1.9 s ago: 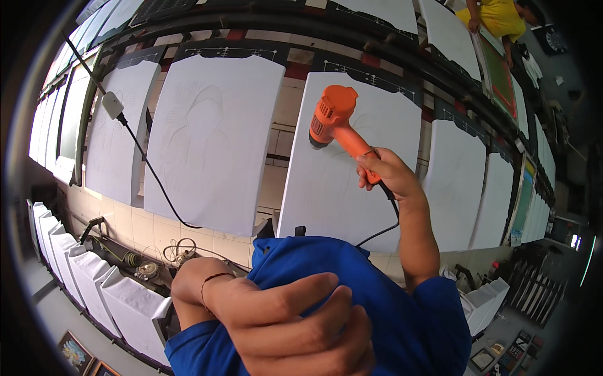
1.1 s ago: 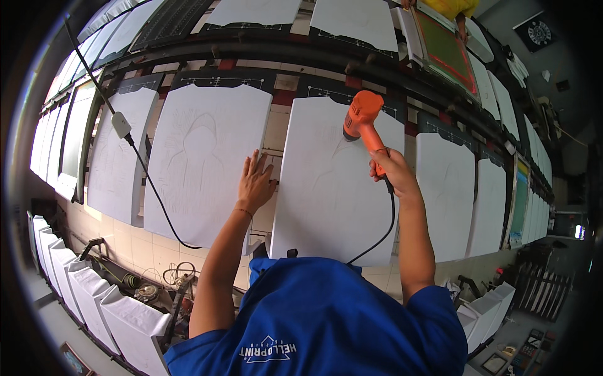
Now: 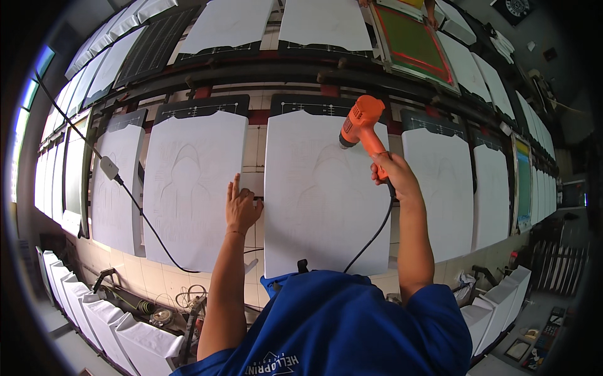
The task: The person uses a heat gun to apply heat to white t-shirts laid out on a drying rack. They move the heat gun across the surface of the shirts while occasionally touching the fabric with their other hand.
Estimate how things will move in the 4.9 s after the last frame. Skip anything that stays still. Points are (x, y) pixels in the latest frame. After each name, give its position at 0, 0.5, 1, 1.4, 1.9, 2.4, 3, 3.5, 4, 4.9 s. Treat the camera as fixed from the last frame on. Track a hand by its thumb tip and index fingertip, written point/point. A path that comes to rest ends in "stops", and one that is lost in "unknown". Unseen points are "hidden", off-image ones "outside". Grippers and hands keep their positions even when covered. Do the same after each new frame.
orange heat gun: (365, 130) (376, 139) (392, 138) (383, 152) (382, 166) (394, 186) (360, 139) (303, 169) (294, 202) (380, 190)
left hand: (258, 201)/(253, 196) (257, 200)/(252, 195) (257, 200)/(252, 196) (258, 200)/(253, 195) (257, 200)/(252, 195) (257, 200)/(253, 195) (259, 199)/(254, 194) (257, 196)/(253, 185) (183, 219)/(169, 215) (227, 215)/(212, 200)
right hand: (375, 155)/(372, 160) (383, 165)/(381, 171) (392, 158)/(388, 164) (393, 178)/(390, 185) (392, 193)/(389, 201) (403, 215)/(396, 215) (367, 164)/(362, 171) (318, 200)/(319, 203) (314, 231)/(319, 235) (382, 218)/(378, 216)

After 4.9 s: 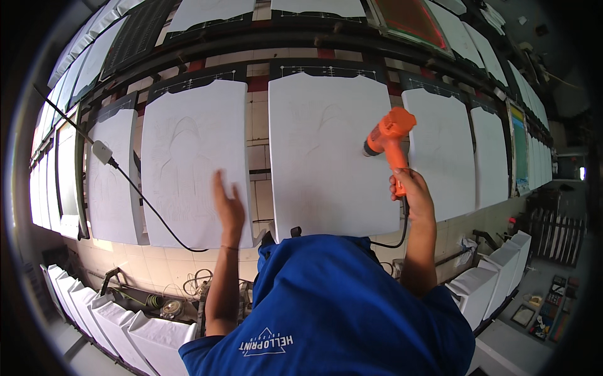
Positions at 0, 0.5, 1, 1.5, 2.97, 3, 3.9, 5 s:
orange heat gun: (391, 142) (356, 147) (372, 150) (367, 156) (376, 170) (369, 171) (309, 213) (344, 200)
black power cord with white socket: (139, 194) (139, 194) (139, 194) (139, 194) (160, 190) (160, 190) (161, 194) (160, 197)
left hand: (234, 183)/(216, 169) (426, 334)/(464, 319) (411, 316)/(441, 308) (167, 215)/(148, 215) (202, 221)/(191, 224) stops
right hand: (396, 169)/(390, 169) (370, 180)/(365, 183) (380, 180)/(376, 185) (381, 187)/(375, 191) (390, 201)/(384, 204) (384, 202)/(377, 204) (337, 238)/(339, 239) (370, 230)/(369, 230)

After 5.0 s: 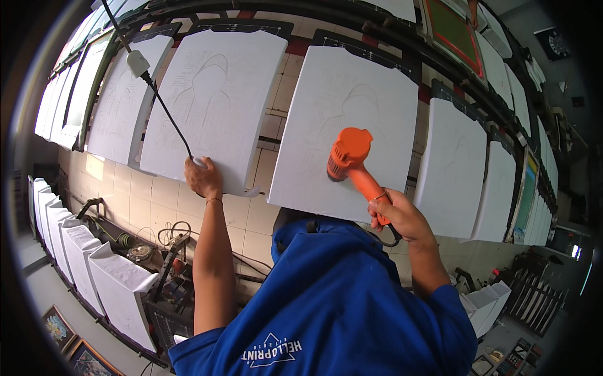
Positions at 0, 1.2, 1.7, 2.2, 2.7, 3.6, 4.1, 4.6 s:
orange heat gun: (353, 164) (375, 154) (371, 162) (385, 159) (385, 179) (409, 183) (401, 148) (414, 181)
right hand: (372, 203)/(369, 205) (386, 193)/(382, 196) (389, 198)/(384, 202) (401, 190)/(397, 197) (401, 214)/(395, 217) (412, 216)/(405, 221) (404, 182)/(395, 186) (416, 214)/(407, 218)

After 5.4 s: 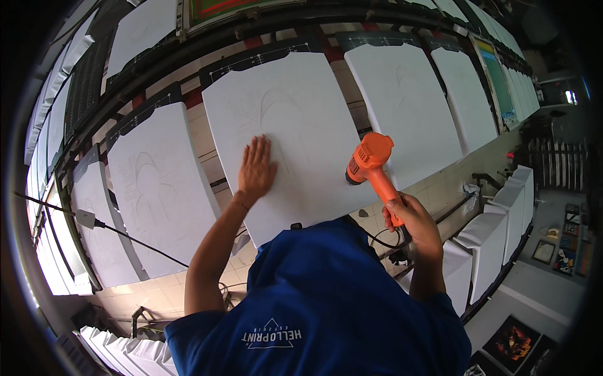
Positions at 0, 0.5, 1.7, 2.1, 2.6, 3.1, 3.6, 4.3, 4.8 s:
orange heat gun: (372, 169) (351, 120) (272, 130) (263, 143) (269, 178) (426, 144) (457, 121) (422, 49) (413, 48)
black power cord with white socket: (138, 243) (138, 243) (138, 243) (138, 243) (179, 231) (320, 191) (352, 143) (343, 153) (376, 137)
left hand: (275, 163)/(267, 140) (295, 202)/(291, 178) (271, 212)/(259, 190) (154, 241)/(138, 248) (258, 244)/(271, 248) (359, 213)/(355, 215) (347, 199)/(345, 212) (346, 212)/(347, 216) (366, 185)/(360, 179)
right hand: (390, 199)/(383, 203) (362, 155)/(359, 160) (293, 166)/(297, 170) (287, 182)/(289, 178) (297, 210)/(298, 210) (430, 178)/(421, 174) (462, 145)/(454, 144) (435, 57)/(428, 64) (427, 58)/(416, 62)

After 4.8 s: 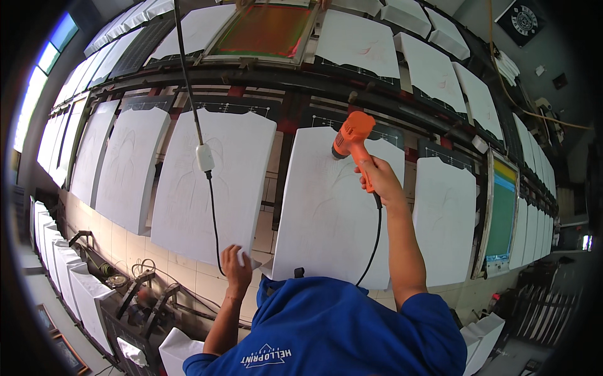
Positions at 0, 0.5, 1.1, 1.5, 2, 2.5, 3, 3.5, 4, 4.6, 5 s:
orange heat gun: (354, 142) (348, 163) (332, 144) (346, 152) (321, 175) (358, 170) (371, 151) (381, 166) (386, 148) (404, 158) (405, 168)
left hand: (244, 254)/(239, 246) (274, 201)/(271, 182) stops
right hand: (364, 159)/(356, 160) (362, 178)/(358, 180) (343, 160)/(338, 163) (355, 169)/(350, 171) (335, 195)/(330, 195) (367, 191)/(361, 191) (379, 169)/(372, 170) (389, 186)/(384, 187) (393, 167)/(386, 170) (407, 175)/(400, 177) (412, 184)/(404, 187)

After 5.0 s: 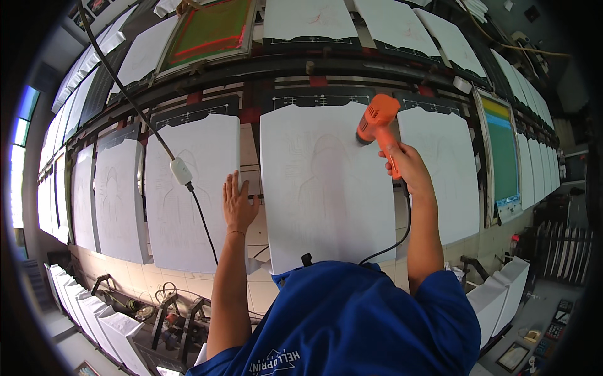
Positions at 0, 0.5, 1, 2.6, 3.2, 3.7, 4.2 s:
orange heat gun: (380, 127) (386, 128) (395, 141) (299, 173) (303, 203) (380, 174) (312, 189)
left hand: (253, 195)/(246, 182) (253, 195)/(246, 182) (254, 195)/(247, 181) (188, 233)/(173, 235) (202, 221)/(185, 220) (222, 217)/(214, 206) outside
right hand: (391, 143)/(385, 148) (393, 141)/(386, 148) (400, 158)/(394, 161) (314, 198)/(307, 194) (322, 222)/(317, 223) (386, 194)/(379, 193) (328, 212)/(321, 207)

